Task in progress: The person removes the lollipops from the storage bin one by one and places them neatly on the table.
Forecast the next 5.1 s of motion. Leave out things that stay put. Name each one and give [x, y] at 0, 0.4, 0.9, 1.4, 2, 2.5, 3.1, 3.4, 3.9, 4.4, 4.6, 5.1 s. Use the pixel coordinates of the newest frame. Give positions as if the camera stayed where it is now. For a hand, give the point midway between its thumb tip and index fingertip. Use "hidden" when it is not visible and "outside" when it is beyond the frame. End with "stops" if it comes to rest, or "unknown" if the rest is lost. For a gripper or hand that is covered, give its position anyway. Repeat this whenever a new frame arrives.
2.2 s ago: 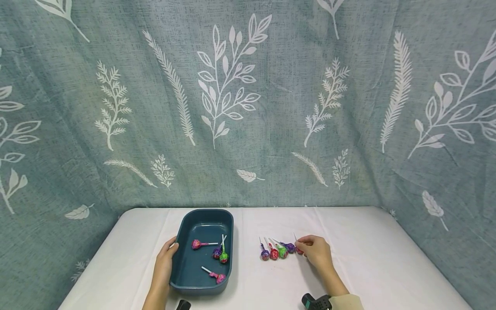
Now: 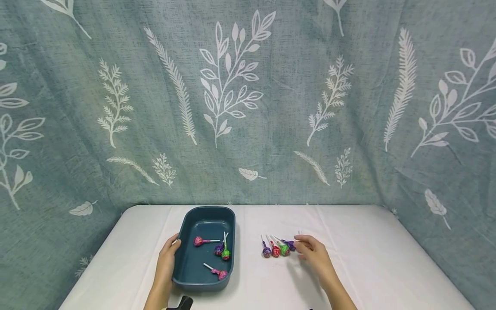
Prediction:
pink lollipop: [219, 273] [219, 273] [219, 273] [219, 273] [219, 273] [219, 273] [211, 270] [211, 276] [210, 276] [212, 275] [212, 275] [210, 268]
right hand: [298, 236] [284, 240] [266, 244] [239, 248] [220, 257] [220, 267] [220, 267] [220, 269] [220, 268] [212, 267] stops

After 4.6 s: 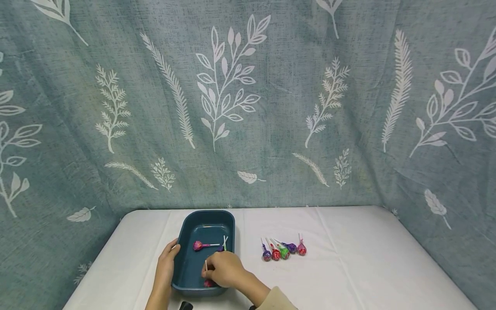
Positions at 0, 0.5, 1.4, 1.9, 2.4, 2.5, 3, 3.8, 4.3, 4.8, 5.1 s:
pink lollipop: [208, 279] [205, 272] [212, 273] [219, 270] [222, 263] [224, 263] [232, 264] [258, 264] [269, 262] [279, 261] [290, 260]
right hand: [211, 272] [211, 270] [212, 261] [219, 258] [224, 253] [225, 252] [235, 251] [257, 251] [268, 250] [278, 248] [288, 247]

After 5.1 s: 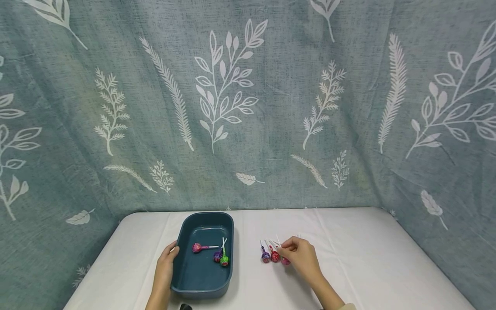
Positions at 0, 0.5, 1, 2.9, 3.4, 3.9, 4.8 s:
pink lollipop: [284, 258] [298, 256] [309, 251] stops
right hand: [284, 245] [298, 243] [308, 238] [313, 239] [317, 239] [310, 236] [277, 237]

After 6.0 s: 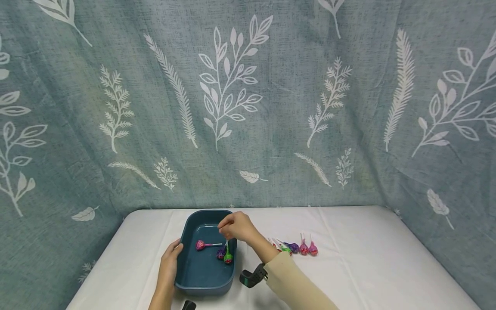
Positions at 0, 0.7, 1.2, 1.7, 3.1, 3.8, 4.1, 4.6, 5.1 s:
pink lollipop: [204, 245] [204, 245] [201, 246] [206, 254] [212, 248] [212, 248] [217, 249] [225, 249] [238, 247]
right hand: [226, 227] [213, 241] [209, 243] [212, 252] [217, 241] [218, 240] [222, 241] [230, 240] [244, 237]

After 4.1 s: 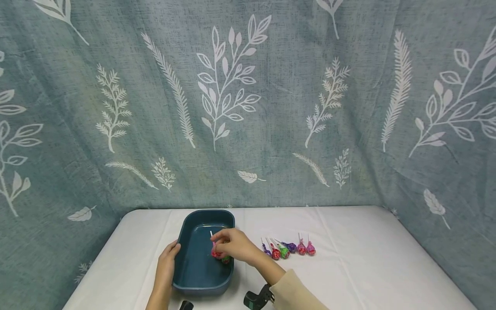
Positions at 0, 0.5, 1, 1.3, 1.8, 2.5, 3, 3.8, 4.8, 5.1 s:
pink lollipop: [215, 249] [223, 249] [236, 248] [245, 248] [257, 250] [275, 255] [296, 256] [326, 255] [322, 250] [321, 250]
right hand: [219, 241] [228, 240] [242, 237] [250, 236] [260, 238] [279, 244] [298, 244] [329, 244] [324, 240] [322, 241]

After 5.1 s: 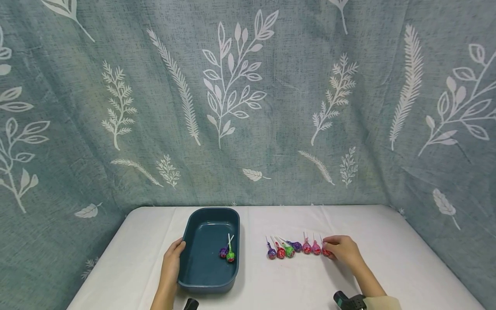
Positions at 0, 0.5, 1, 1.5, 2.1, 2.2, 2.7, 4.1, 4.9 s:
right hand: [328, 240] [328, 239] [331, 238] [330, 238] [317, 237] [314, 236] [298, 239] [242, 232] [226, 240]

